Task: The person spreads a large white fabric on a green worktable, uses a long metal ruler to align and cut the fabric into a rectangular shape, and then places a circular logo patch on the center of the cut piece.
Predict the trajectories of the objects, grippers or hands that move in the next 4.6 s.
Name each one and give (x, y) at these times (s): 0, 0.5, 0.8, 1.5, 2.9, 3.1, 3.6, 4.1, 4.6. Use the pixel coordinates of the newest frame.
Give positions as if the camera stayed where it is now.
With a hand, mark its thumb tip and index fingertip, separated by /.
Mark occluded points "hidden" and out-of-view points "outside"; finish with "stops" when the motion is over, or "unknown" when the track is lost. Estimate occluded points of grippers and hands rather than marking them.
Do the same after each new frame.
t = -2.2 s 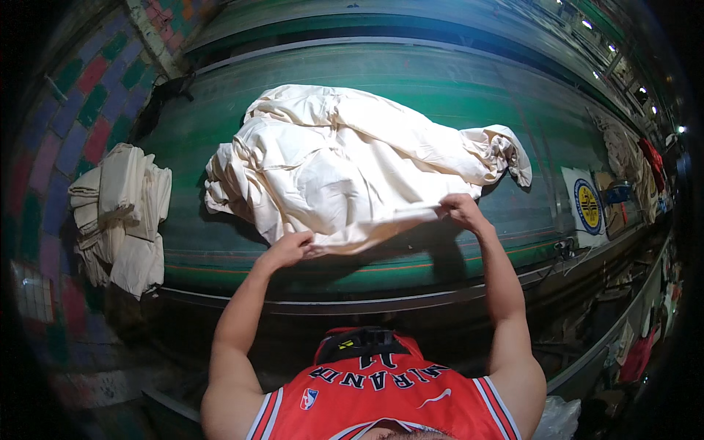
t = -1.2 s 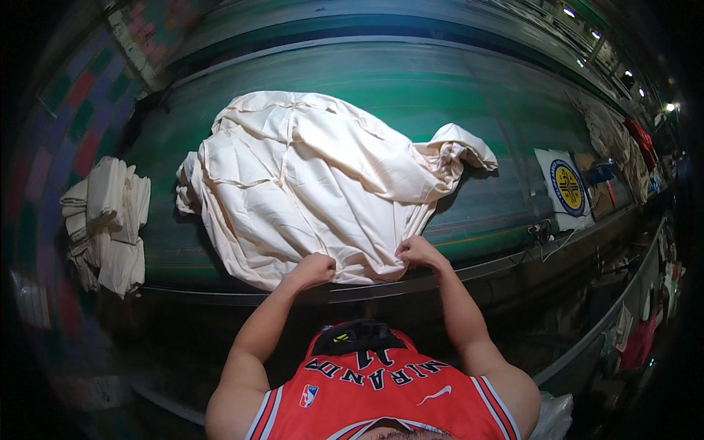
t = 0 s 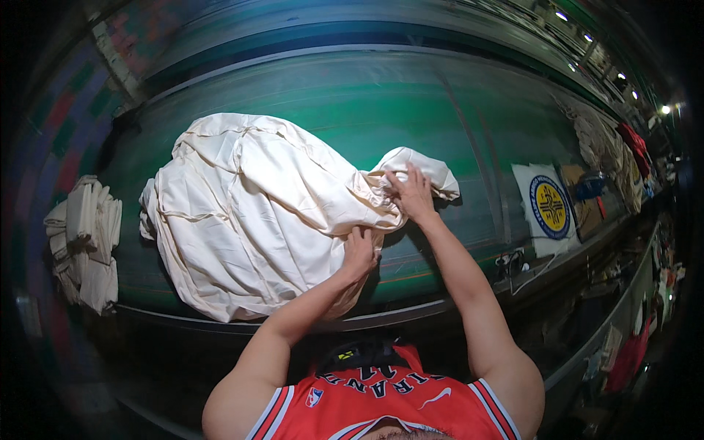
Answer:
large white fabric: (275, 211) (310, 199) (302, 215) (323, 206) (325, 204) (326, 209) (314, 207) (314, 207) (301, 207)
long metal ruler: (471, 148) (471, 148) (471, 148) (471, 148) (486, 155) (486, 148) (458, 144) (342, 206) (282, 231)
left hand: (373, 250)/(369, 234) (399, 261)/(397, 241) (418, 285)/(415, 281) (423, 284)/(424, 274) (462, 265)/(459, 258) (457, 261)/(453, 254) (391, 254)/(389, 249) (260, 267)/(261, 254) (245, 294)/(246, 290)
right hand: (395, 194)/(387, 174) (496, 83)/(498, 79) (435, 157)/(442, 170) (489, 209)/(494, 205) (489, 209)/(494, 208) (491, 203)/(498, 193) (466, 211)/(471, 205) (392, 283)/(406, 273) (341, 308)/(358, 297)

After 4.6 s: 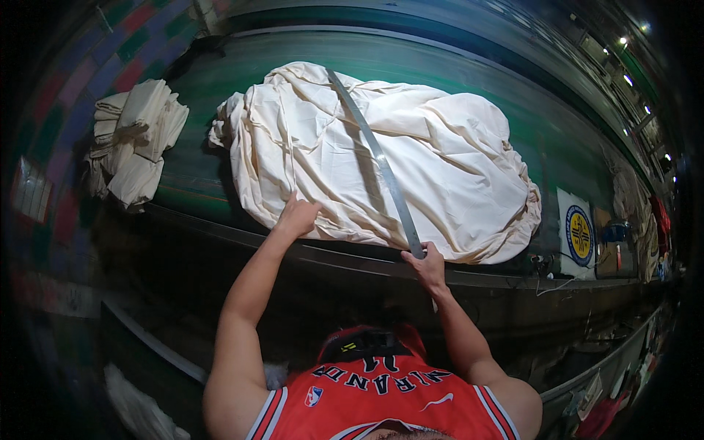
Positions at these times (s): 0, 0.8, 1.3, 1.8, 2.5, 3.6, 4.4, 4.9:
large white fabric: (374, 165) (370, 165) (366, 165) (367, 159) (311, 147) (381, 162) (377, 157) (376, 158)
long metal ruler: (382, 163) (373, 142) (364, 137) (340, 143) (328, 160) (371, 200) (372, 196) (367, 183)
left hand: (311, 219)/(312, 215) (286, 252)/(285, 240) (294, 155)/(289, 154) (266, 98)/(266, 90) (124, 227)/(141, 217) (310, 163)/(314, 156) (308, 58)/(303, 44) (315, 88)/(316, 75)
right hand: (404, 253)/(419, 249) (403, 224)/(413, 222) (394, 226)/(405, 222) (370, 256)/(381, 255) (359, 257)/(372, 255) (379, 325)/(393, 324) (378, 341)/(389, 340) (369, 297)/(381, 295)

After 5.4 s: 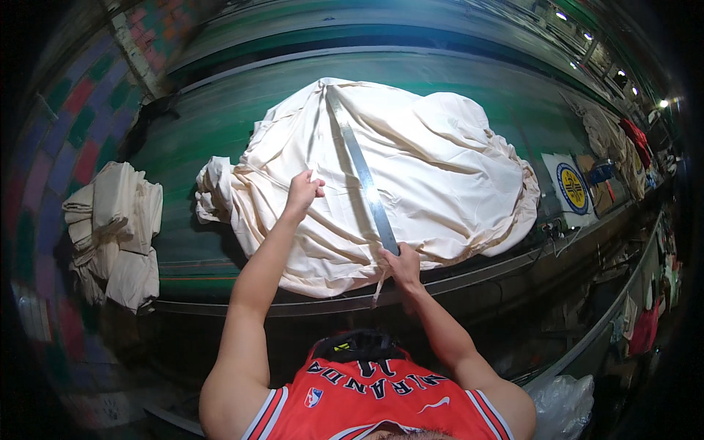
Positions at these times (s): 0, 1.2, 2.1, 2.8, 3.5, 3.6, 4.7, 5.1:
large white fabric: (374, 185) (356, 164) (362, 165) (366, 168) (368, 174) (368, 173) (360, 173) (347, 170)
long metal ruler: (364, 176) (338, 154) (352, 138) (352, 150) (354, 157) (354, 157) (350, 152) (347, 147)
left hand: (320, 181)/(321, 174) (324, 228)/(327, 228) (345, 230)/(344, 238) (329, 270)/(313, 277) (252, 267)/(239, 261) (255, 270)/(243, 264) (256, 241)/(251, 241) (256, 189)/(254, 182)
right hand: (382, 250)/(393, 251) (350, 208)/(353, 208) (362, 178)/(367, 176) (364, 205)/(367, 199) (420, 265)/(416, 265) (418, 266)/(414, 267) (364, 218)/(377, 212) (369, 217)/(382, 216)

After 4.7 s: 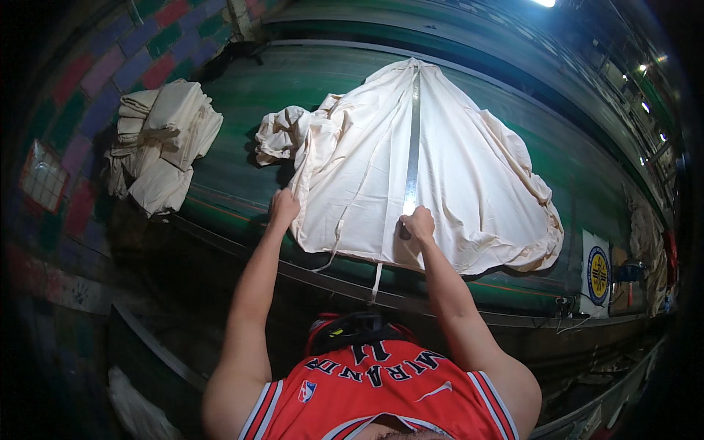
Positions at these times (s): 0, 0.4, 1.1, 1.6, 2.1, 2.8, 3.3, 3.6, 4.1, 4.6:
large white fabric: (416, 174) (404, 167) (368, 160) (384, 171) (387, 165) (396, 172) (373, 156) (366, 153) (376, 163) (375, 163)
long metal ruler: (414, 152) (412, 146) (409, 151) (407, 155) (417, 154) (373, 153) (365, 157) (345, 140) (347, 150) (339, 156)
left hand: (295, 197)/(290, 197) (314, 151)/(314, 144) (268, 194)/(261, 201) (287, 142)/(291, 150) (261, 157)/(261, 157) (285, 129)/(278, 129) (274, 83)/(274, 79) (282, 95)/(282, 89) (283, 132)/(279, 121) (278, 93)/(284, 96)
right hand: (402, 218)/(416, 217) (407, 219)/(419, 223) (409, 223)/(426, 221) (406, 227)/(420, 224) (410, 247)/(412, 258) (375, 270)/(382, 280) (367, 292)/(376, 302) (345, 249)/(357, 259) (350, 271)/(359, 280) (344, 287)/(353, 294)

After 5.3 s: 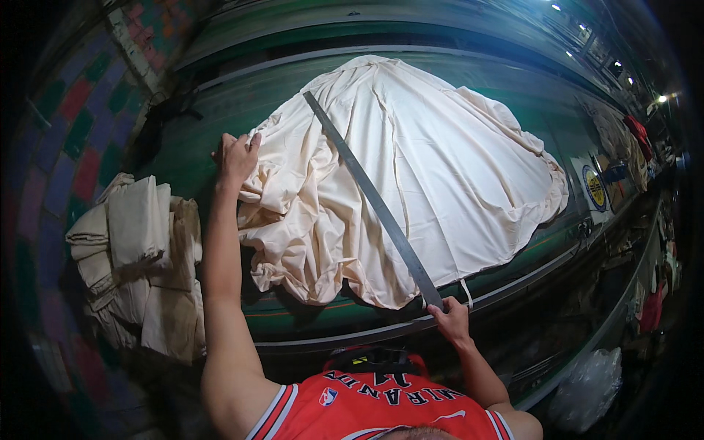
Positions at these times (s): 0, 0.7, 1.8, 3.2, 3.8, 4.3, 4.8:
long metal ruler: (376, 198) (345, 169) (340, 153) (346, 182) (345, 176) (345, 178) (380, 172)
left hand: (259, 141)/(249, 138) (300, 162)/(297, 156) (339, 277)/(340, 264) (334, 315)/(337, 311) (379, 268)/(363, 271) (380, 265)/(363, 264) (415, 251)/(412, 247)
right hand: (428, 306)/(438, 305) (382, 261)/(392, 264) (366, 219)/(376, 226) (460, 288)/(458, 286) (418, 283)/(418, 279) (376, 280)/(385, 268) (411, 257)/(409, 250)

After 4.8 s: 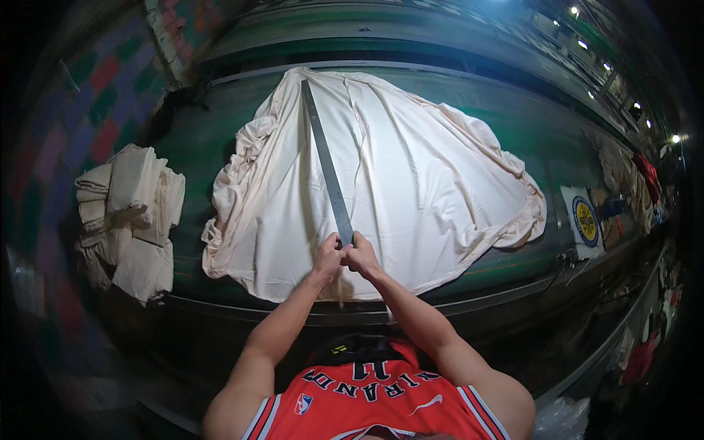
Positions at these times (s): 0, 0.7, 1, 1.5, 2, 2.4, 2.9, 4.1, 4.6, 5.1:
large white fabric: (368, 187) (379, 187) (387, 187) (386, 182) (384, 181) (386, 181) (384, 183) (378, 181) stops
long metal ruler: (328, 168) (425, 183) (421, 181) (409, 155) (410, 160) (403, 158) (403, 141) (398, 139) (391, 153) (391, 155)
left hand: (351, 247)/(349, 243) (339, 236)/(332, 233) (358, 214)/(358, 215) (380, 220)/(382, 219) (383, 232)/(386, 231) (387, 232)/(391, 230) (390, 246)/(392, 243) (381, 287)/(382, 272) (370, 298)/(370, 294) (309, 294)/(312, 291)
right hand: (343, 251)/(345, 245) (450, 294)/(450, 285) (442, 276)/(441, 274) (417, 220)/(417, 221) (421, 223)/(421, 229) (420, 220)/(420, 225) (416, 185)/(413, 191) (413, 186)/(410, 191) (407, 221)/(406, 221) (459, 277)/(454, 274)

